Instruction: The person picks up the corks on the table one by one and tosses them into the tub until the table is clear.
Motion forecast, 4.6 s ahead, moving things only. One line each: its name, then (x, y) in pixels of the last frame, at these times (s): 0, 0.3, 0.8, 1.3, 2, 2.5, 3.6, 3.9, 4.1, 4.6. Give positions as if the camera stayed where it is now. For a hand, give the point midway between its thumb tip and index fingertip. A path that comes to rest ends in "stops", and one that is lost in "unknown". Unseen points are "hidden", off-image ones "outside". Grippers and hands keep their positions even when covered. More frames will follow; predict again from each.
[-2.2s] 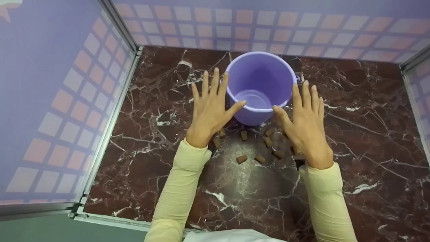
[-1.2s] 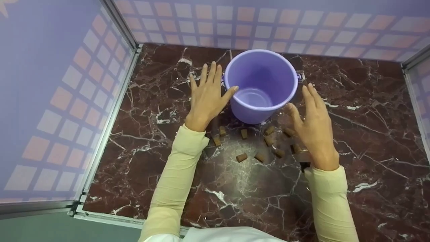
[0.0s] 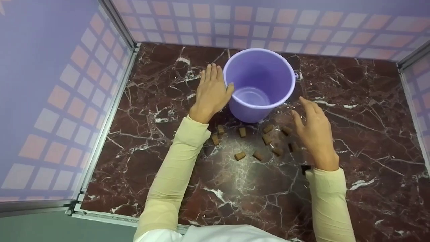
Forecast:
right hand: (294, 102) (294, 107) (296, 117) (294, 123) (291, 130) (288, 134) (287, 140) stops

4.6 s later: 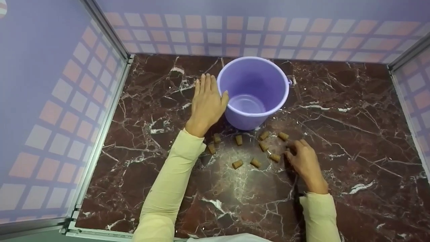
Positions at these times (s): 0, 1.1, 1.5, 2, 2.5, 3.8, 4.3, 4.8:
small brown cork: (289, 151) (289, 151) (291, 153) (290, 152) (289, 146) (292, 127) (293, 119) (295, 114)
right hand: (285, 146) (285, 149) (286, 149) (286, 147) (286, 142) (290, 123) (291, 114) (293, 109)

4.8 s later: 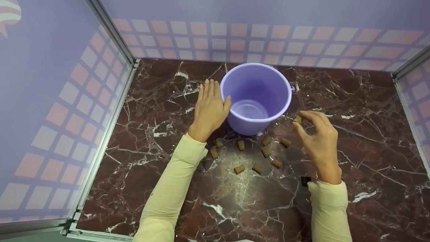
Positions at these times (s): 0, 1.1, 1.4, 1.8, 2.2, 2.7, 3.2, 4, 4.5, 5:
small brown cork: (298, 120) (288, 108) (282, 105) (278, 106) (274, 106) (270, 106) (267, 104) hidden hidden hidden
right hand: (296, 115) (286, 104) (279, 101) (275, 102) (271, 102) (267, 101) (264, 99) (263, 100) (263, 100) (266, 100)

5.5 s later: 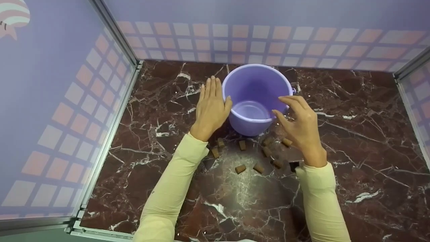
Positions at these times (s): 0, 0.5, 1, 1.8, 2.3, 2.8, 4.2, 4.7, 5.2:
right hand: (274, 102) (280, 107) (285, 112) (289, 118) (290, 121) (289, 126) (282, 135) stops

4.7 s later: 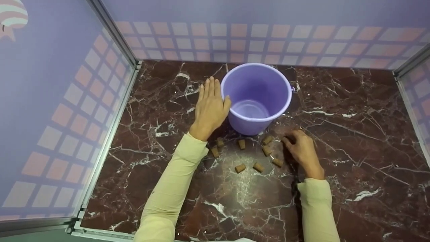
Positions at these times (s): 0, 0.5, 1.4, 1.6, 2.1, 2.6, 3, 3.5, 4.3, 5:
small brown cork: (286, 141) (285, 141) (287, 141) (287, 141) (288, 141) (288, 138) (287, 134) (289, 128) (294, 120) (299, 118)
right hand: (282, 134) (282, 135) (284, 138) (285, 137) (285, 137) (284, 134) (285, 131) (286, 125) (291, 117) (293, 114)

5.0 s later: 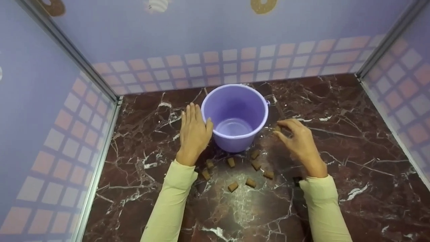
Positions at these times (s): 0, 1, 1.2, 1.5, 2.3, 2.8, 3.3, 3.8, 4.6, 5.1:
small brown cork: (277, 129) (277, 124) (277, 123) (277, 120) (279, 120) (277, 117) (274, 115) (273, 115) (264, 115) (258, 115)
right hand: (273, 125) (274, 121) (273, 119) (274, 118) (276, 117) (273, 114) (270, 112) (270, 112) (261, 112) (255, 112)

